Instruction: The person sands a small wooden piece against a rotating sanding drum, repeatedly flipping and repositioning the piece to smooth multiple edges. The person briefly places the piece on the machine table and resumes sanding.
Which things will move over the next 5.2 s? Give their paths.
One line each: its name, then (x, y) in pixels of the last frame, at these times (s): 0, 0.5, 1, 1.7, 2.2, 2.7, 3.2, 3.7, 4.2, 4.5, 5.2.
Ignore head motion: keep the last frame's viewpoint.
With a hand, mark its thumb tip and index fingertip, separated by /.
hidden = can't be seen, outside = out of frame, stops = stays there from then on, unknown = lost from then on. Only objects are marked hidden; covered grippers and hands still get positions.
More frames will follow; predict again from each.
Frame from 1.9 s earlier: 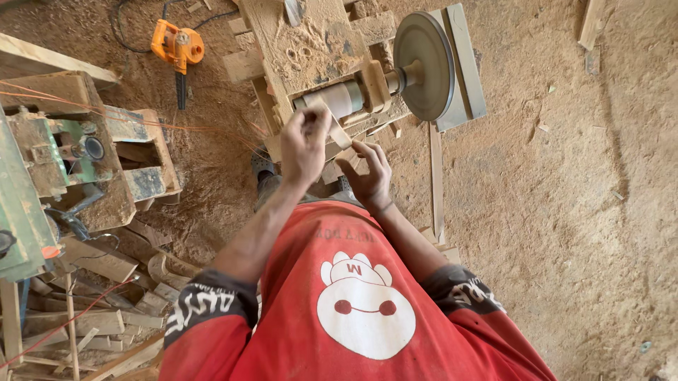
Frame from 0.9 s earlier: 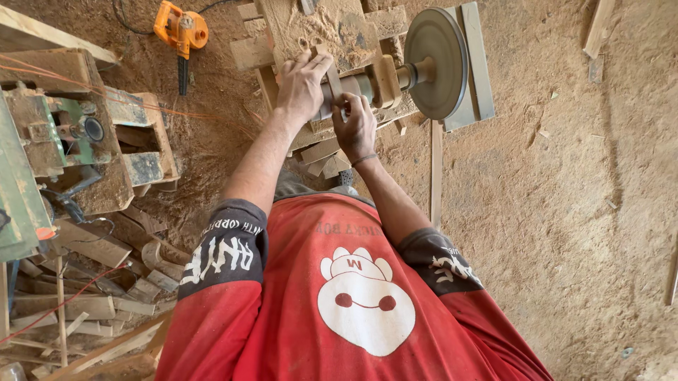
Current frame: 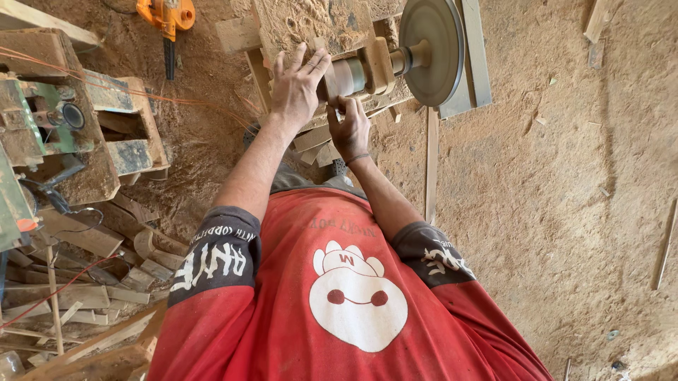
curved wooden piece: (328, 78) (333, 86) (333, 88) (344, 105) (356, 120) (350, 114) (329, 87) (300, 69) (277, 76) (270, 74) outside
left hand: (311, 73)/(329, 50) (320, 88)/(337, 63) (323, 92)/(337, 66) (326, 114)/(328, 87) (350, 111)/(347, 86) (356, 133)/(347, 84) (328, 100)/(345, 91) (318, 98)/(326, 82) (307, 108)/(313, 102) (304, 118)/(300, 112) (266, 163)/(257, 143)
right hand: (329, 104)/(337, 100) (331, 107)/(339, 103) (330, 108)/(340, 105) (343, 141)/(353, 136) (376, 148)/(355, 140) (375, 137)/(352, 125) (345, 141)/(354, 122) (326, 133)/(338, 113) (313, 125)/(314, 116) (308, 113)/(313, 91) outside

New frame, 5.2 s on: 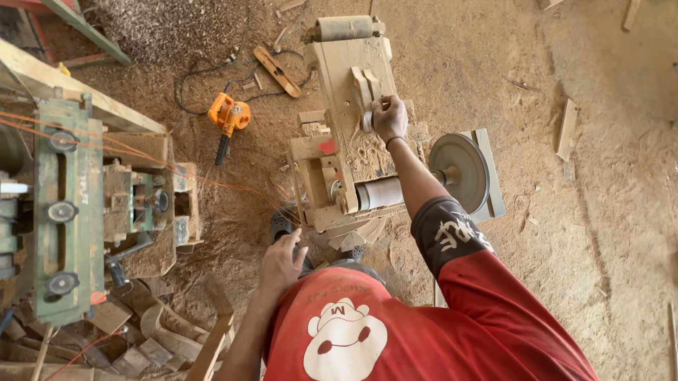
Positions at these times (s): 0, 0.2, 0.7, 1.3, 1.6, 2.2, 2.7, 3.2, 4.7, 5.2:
curved wooden piece: hidden hidden hidden hidden outside outside (307, 254) (382, 213) (368, 187) (367, 191)
left hand: (305, 248)/(299, 229) (299, 246)/(291, 229) (305, 256)/(297, 240) (307, 238)/(299, 222) (260, 292)/(247, 293) outside (315, 256)/(322, 246) (354, 217)/(359, 204) (348, 179)/(364, 172) (349, 183)/(366, 176)
right hand: (374, 100)/(380, 100) (378, 103)/(385, 100) (365, 103)/(361, 103) (357, 144)/(356, 138) (328, 212)/(319, 207) (321, 203)/(314, 199) (336, 253)/(319, 247) (383, 234)/(389, 225) (365, 209)/(371, 195) (365, 210)/(374, 198)

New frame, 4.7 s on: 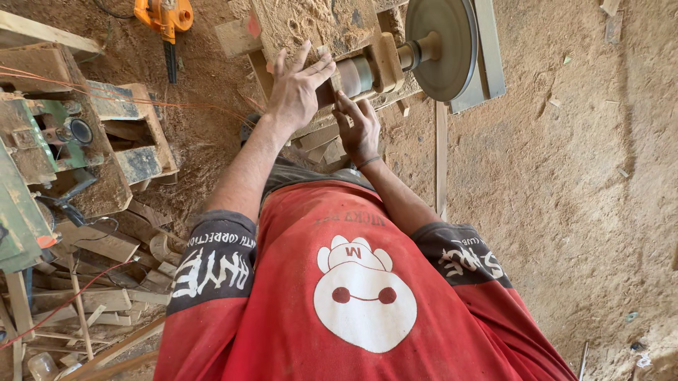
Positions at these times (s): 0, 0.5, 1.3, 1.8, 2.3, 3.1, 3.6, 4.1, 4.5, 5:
curved wooden piece: (332, 83) (333, 87) (331, 80) (332, 72) (332, 64) (332, 72) (335, 79) (338, 86) (335, 75) (334, 62)
left hand: (313, 76)/(331, 64) (314, 82)/(335, 69) (310, 73)/(331, 59) (315, 71)/(330, 53) (306, 62)/(327, 38) (316, 68)/(331, 48) (318, 76)/(335, 58) (325, 88)/(340, 67) (317, 71)/(334, 51) (318, 63)/(330, 38)
right hand: (336, 111)/(339, 92) (337, 113)/(346, 97) (334, 110)/(341, 88) (335, 103)/(343, 81) (333, 94)/(341, 71) (332, 102)/(341, 83) (336, 106)/(344, 91) (336, 108)/(344, 100) (336, 104)/(343, 87) (338, 94)/(343, 76)

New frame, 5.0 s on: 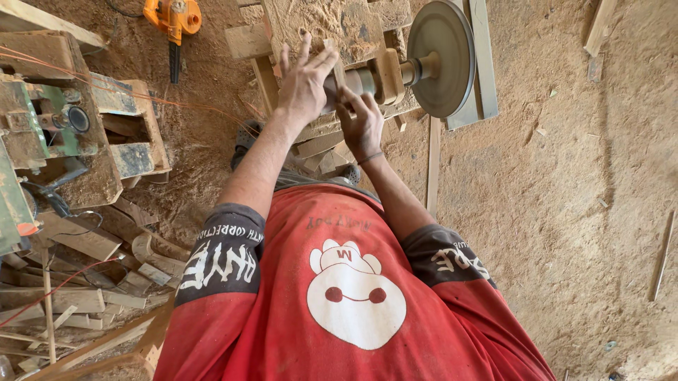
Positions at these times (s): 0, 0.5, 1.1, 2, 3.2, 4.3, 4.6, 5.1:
curved wooden piece: (337, 74) (335, 73) (336, 86) (340, 94) (375, 117) (339, 87) (339, 87) (337, 69)
left hand: (321, 75)/(334, 52) (313, 72)/(331, 51) (320, 87)/(334, 66) (323, 89)/(337, 76) (371, 132)/(369, 101) (316, 77)/(336, 61) (321, 82)/(337, 60) (315, 65)/(334, 38)
right hand: (338, 105)/(345, 88) (335, 103)/(342, 87) (335, 116)/(343, 102) (342, 125)/(348, 110) (390, 135)/(370, 117) (341, 113)/(350, 94) (339, 113)/(348, 96) (337, 92)/(342, 80)

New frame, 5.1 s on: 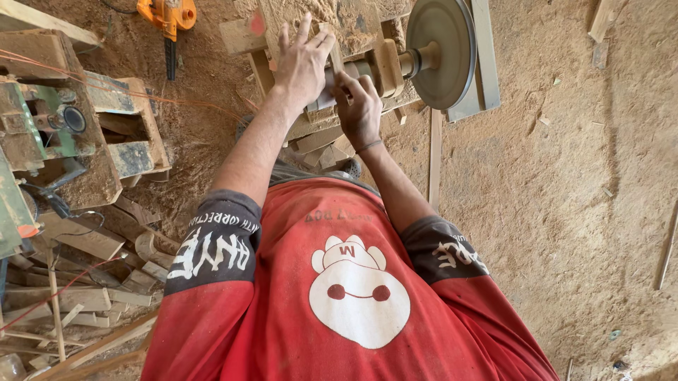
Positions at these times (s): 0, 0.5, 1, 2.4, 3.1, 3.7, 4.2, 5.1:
curved wooden piece: (335, 61) (333, 72) (332, 76) (342, 101) (371, 117) (360, 120) (348, 107) (349, 107)
left hand: (313, 58)/(331, 30) (320, 75)/(330, 45) (319, 75)/(331, 49) (326, 109)/(343, 83) (358, 133)/(366, 117) (362, 132)/(359, 117) (355, 119)/(350, 110) (347, 105)/(333, 91)
right hand: (336, 85)/(341, 73) (336, 103)/(342, 87) (333, 105)/(340, 92) (338, 119)/(343, 113) (387, 142)/(370, 113) (383, 140)/(363, 119) (359, 146)/(368, 119) (358, 139)/(356, 126)

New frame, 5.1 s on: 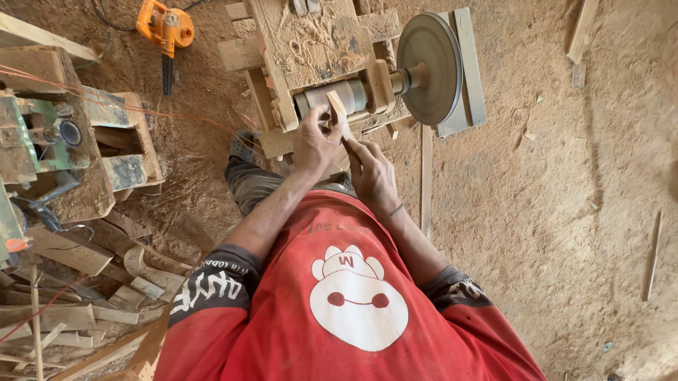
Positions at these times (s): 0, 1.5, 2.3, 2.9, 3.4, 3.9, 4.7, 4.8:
curved wooden piece: (342, 123) (338, 133) (336, 124) (335, 120) (334, 129) (335, 136) (338, 145) (341, 146)
left hand: (340, 121)/(327, 107) (322, 128)/(334, 108) (321, 135)/(336, 113) (323, 115)/(331, 97) (320, 126)/(331, 107) (317, 134)/(332, 113) (323, 148)/(338, 124) (326, 144)/(339, 121)
right hand: (351, 153)/(350, 140) (341, 161)/(339, 142) (339, 159)/(338, 142) (339, 145)/(337, 133) (339, 158)/(336, 141) (337, 162)/(335, 144) (342, 172)/(340, 153) (347, 177)/(347, 158)

